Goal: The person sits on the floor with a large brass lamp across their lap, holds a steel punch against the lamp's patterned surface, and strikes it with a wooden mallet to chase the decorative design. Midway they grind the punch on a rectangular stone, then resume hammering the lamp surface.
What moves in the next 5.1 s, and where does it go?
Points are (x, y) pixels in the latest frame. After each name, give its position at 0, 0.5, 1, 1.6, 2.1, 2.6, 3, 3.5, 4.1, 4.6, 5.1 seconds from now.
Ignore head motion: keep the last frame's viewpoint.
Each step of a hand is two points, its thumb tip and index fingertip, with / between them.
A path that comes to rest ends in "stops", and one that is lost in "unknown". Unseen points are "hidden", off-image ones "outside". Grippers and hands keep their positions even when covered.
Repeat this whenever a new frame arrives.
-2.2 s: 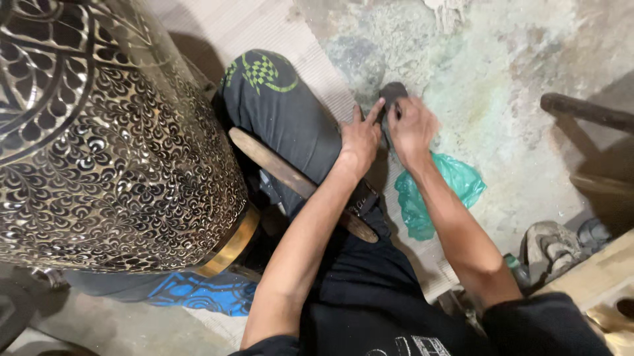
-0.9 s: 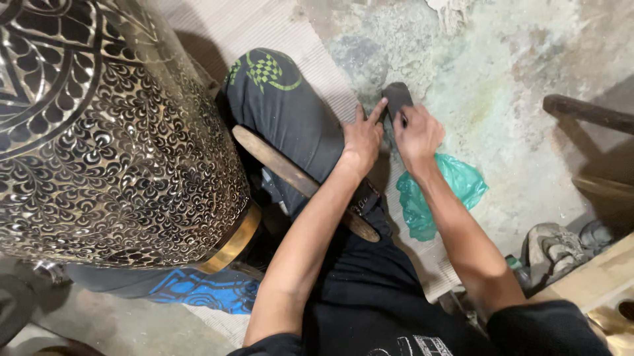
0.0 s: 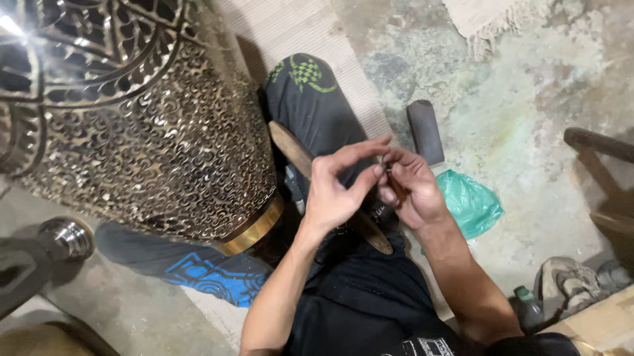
large black and brass patterned lamp: (144, 114) (144, 114) (144, 114) (144, 114) (144, 114) (144, 114) (192, 116) (188, 114) (190, 103) (195, 99) (196, 103)
steel punch with orange handle: (394, 184) (367, 197) (363, 206) (386, 218) (352, 227) (161, 206) (149, 185) (99, 152) hidden hidden (54, 133)
left hand: (376, 170)/(384, 148) (357, 193)/(361, 180) (351, 206)/(353, 194) (350, 218)/(350, 208) (355, 237)/(349, 220) (191, 201)/(167, 199) (174, 175)/(153, 177) (101, 145)/(111, 144) (124, 85)/(142, 72) (58, 109)/(77, 74) (56, 124)/(63, 114)
right hand: (398, 167)/(386, 159) (376, 192)/(361, 182) (370, 210)/(362, 196) (367, 216)/(367, 203) (341, 205)/(343, 193) (347, 167)/(345, 151) (311, 226)/(308, 174) (329, 219)/(331, 188) (337, 31)/(334, 12) (327, 11)/(301, 6) (340, 25)/(322, 20)

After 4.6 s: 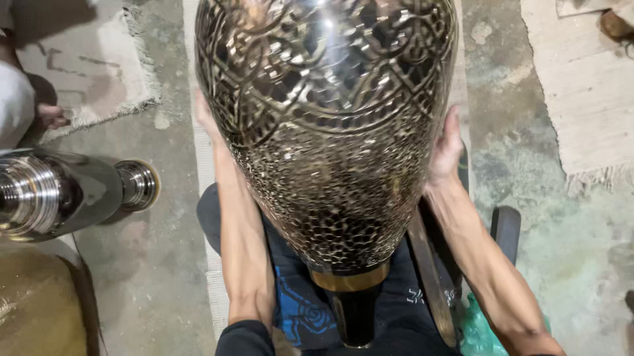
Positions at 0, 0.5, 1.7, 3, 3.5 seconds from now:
large black and brass patterned lamp: (327, 124) (321, 127) (325, 168) stops
steel punch with orange handle: hidden (175, 93) (398, 165) (407, 185) (407, 190)
flat wooden mallet stick: (429, 274) (429, 274) (459, 239) (494, 245) (510, 275)
left hand: (195, 77)/(226, 59) (182, 87)/(191, 82) (388, 191)/(405, 151) (391, 210)/(401, 179) (389, 215)/(406, 186)
right hand: (456, 107)/(424, 92) (455, 120)/(431, 109) (430, 255)/(442, 244) (469, 246)/(489, 232) (469, 248)/(484, 250)

